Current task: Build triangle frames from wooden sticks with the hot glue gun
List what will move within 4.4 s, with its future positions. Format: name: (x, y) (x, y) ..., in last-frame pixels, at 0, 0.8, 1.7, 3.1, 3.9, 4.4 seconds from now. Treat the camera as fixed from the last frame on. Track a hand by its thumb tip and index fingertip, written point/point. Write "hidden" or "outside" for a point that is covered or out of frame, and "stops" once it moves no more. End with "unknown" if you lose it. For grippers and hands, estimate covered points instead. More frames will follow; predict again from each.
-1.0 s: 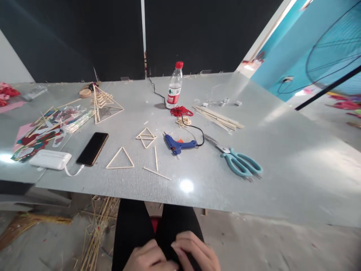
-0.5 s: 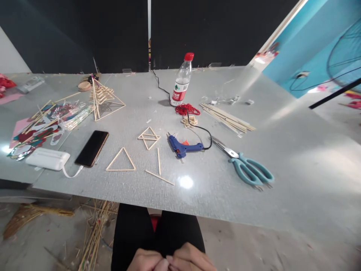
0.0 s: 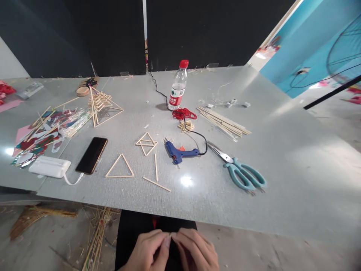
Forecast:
short wooden stick: hidden (132, 160) (145, 164) hidden hidden (149, 161)
short wooden stick: (156, 168) (156, 168) (156, 168) (166, 171) (161, 163) (163, 164)
short wooden stick: (157, 184) (149, 175) (149, 177) (155, 177) stops
left hand: (169, 241)/(174, 253) (143, 147)/(151, 151) (154, 162)/(154, 155) unknown

